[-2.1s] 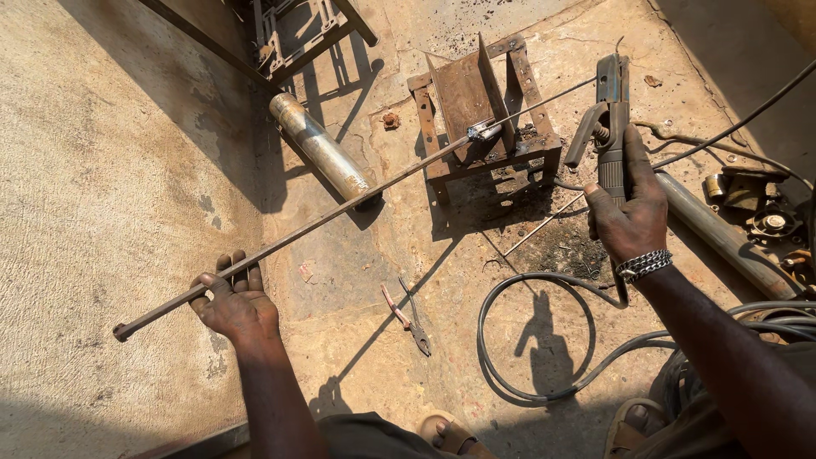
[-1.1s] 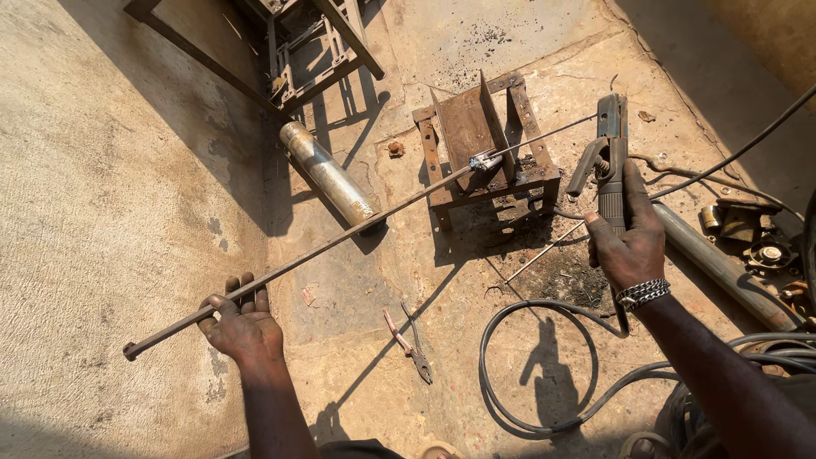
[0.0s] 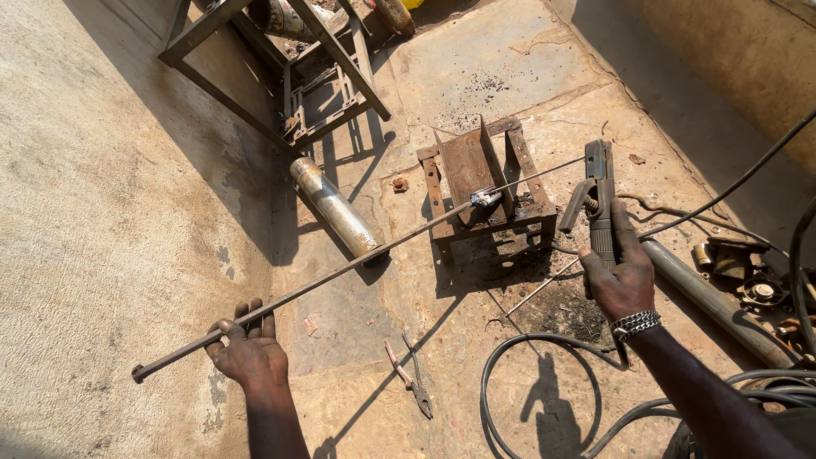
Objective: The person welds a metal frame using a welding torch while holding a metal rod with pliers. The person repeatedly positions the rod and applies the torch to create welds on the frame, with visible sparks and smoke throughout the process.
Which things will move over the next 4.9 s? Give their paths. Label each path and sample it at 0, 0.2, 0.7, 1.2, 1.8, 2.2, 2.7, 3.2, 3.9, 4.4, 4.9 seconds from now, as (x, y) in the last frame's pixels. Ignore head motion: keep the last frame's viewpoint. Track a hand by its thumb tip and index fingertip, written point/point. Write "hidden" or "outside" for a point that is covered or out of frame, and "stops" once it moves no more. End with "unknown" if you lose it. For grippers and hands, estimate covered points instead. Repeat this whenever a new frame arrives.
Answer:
welding electrode holder with electrode: (599, 209) (596, 209) (600, 207) (597, 208) (596, 208) (604, 205) (599, 210) (601, 211) (630, 205) stops
right hand: (581, 250)/(620, 194) (580, 250)/(618, 194) (585, 252)/(622, 198) (580, 247)/(616, 192) (581, 249)/(616, 195) (592, 248)/(626, 194) (586, 250)/(619, 200) (586, 253)/(621, 200) (611, 244)/(655, 187) (618, 253)/(655, 197) (621, 256)/(655, 196)

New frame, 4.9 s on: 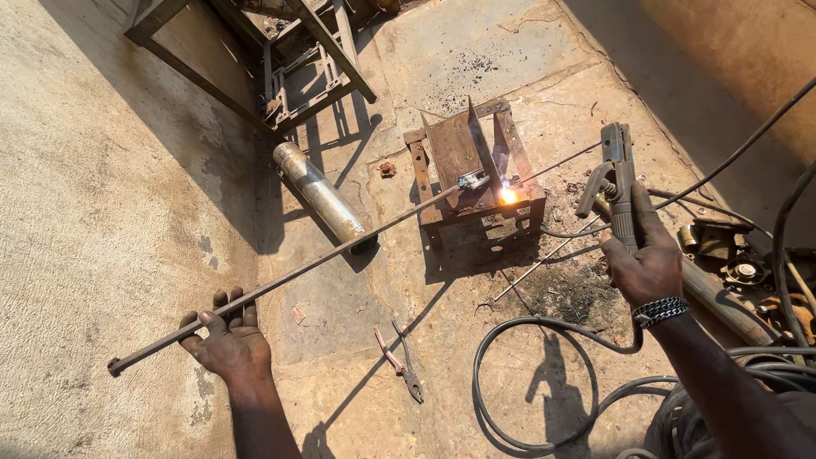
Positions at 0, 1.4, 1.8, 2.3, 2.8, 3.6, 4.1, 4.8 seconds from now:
welding electrode holder with electrode: (620, 194) (602, 189) (592, 188) (589, 192) stops
right hand: (609, 239)/(644, 178) (589, 236)/(624, 182) (579, 235)/(613, 182) (574, 232)/(610, 181) (574, 231)/(610, 181) (568, 228)/(604, 172) (576, 233)/(609, 180) (573, 234)/(604, 182)

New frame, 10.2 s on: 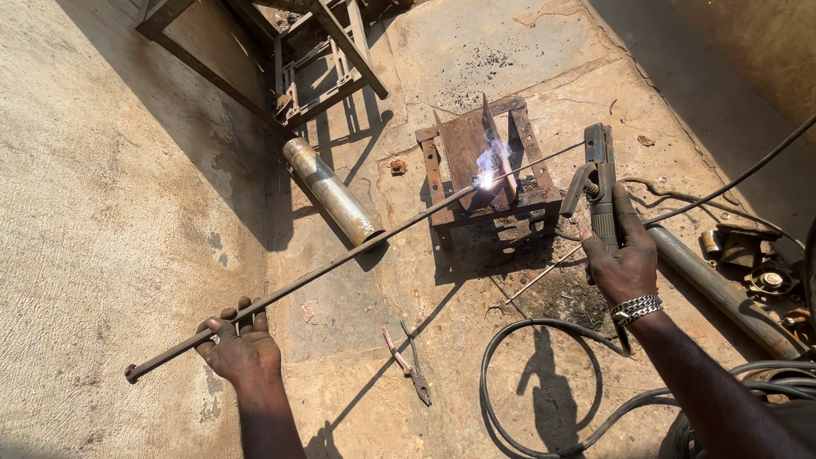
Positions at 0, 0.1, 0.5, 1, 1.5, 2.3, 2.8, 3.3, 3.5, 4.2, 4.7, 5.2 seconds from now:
welding electrode holder with electrode: (599, 193) (598, 194) (596, 196) (594, 195) (590, 197) (588, 197) (586, 199) (600, 194) (614, 193) (632, 194) (655, 172) (640, 150)
left hand: (205, 319)/(207, 321) (206, 320)/(207, 322) (204, 321)/(206, 322) (203, 323)/(206, 325) (204, 324)/(207, 326) (202, 322)/(204, 324) (201, 319)/(201, 321) (202, 319)/(202, 321) (201, 317)/(200, 319) (231, 294)/(220, 293) (238, 284)/(240, 283) (229, 290)/(239, 282)
right hand: (588, 234)/(622, 181) (586, 234)/(621, 184) (584, 238)/(619, 185) (580, 239)/(616, 184) (578, 240)/(612, 185) (576, 241)/(611, 186) (574, 242)/(608, 185) (586, 238)/(624, 183) (594, 231)/(637, 183) (611, 222)/(632, 194) (632, 197)/(636, 175) (621, 179)/(620, 161)

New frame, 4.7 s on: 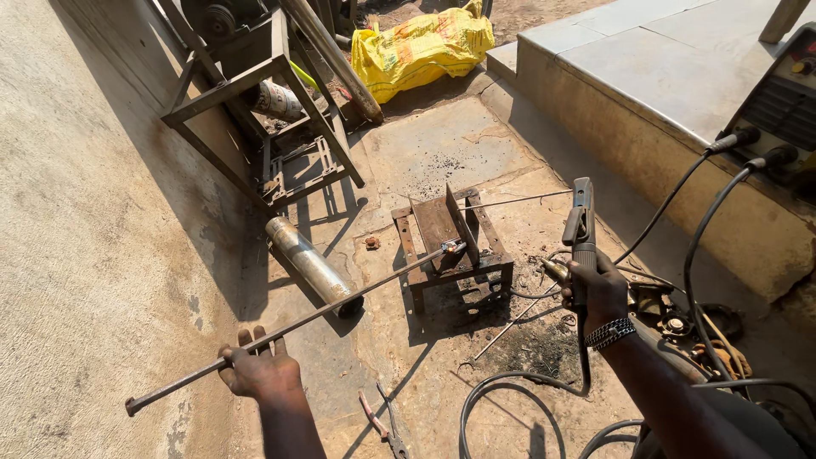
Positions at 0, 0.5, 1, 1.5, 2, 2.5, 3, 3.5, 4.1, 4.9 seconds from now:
long metal rod: (296, 325) (297, 329) (297, 337) (297, 346) (294, 353) (301, 356) (302, 357) (294, 360) stops
welding electrode holder with electrode: (583, 238) (569, 218) (582, 250) (564, 264) (558, 267) (552, 269) (542, 263) (533, 260) stops
left hand: (221, 341)/(221, 342) (213, 345)/(222, 339) (217, 359)/(212, 360) (191, 383)/(207, 374) (174, 411)/(207, 392) (182, 417)/(216, 396) (188, 412)/(214, 398) (214, 402)/(210, 404) (223, 395)/(215, 404) (218, 393)/(214, 401)
right hand: (569, 257)/(570, 242) (559, 239)/(557, 228) (573, 259)/(572, 246) (555, 279)/(573, 239) (545, 285)/(567, 236) (540, 289)/(562, 244) (527, 286)/(550, 240) (521, 288)/(543, 243) (520, 288)/(541, 244) (516, 285)/(539, 240)

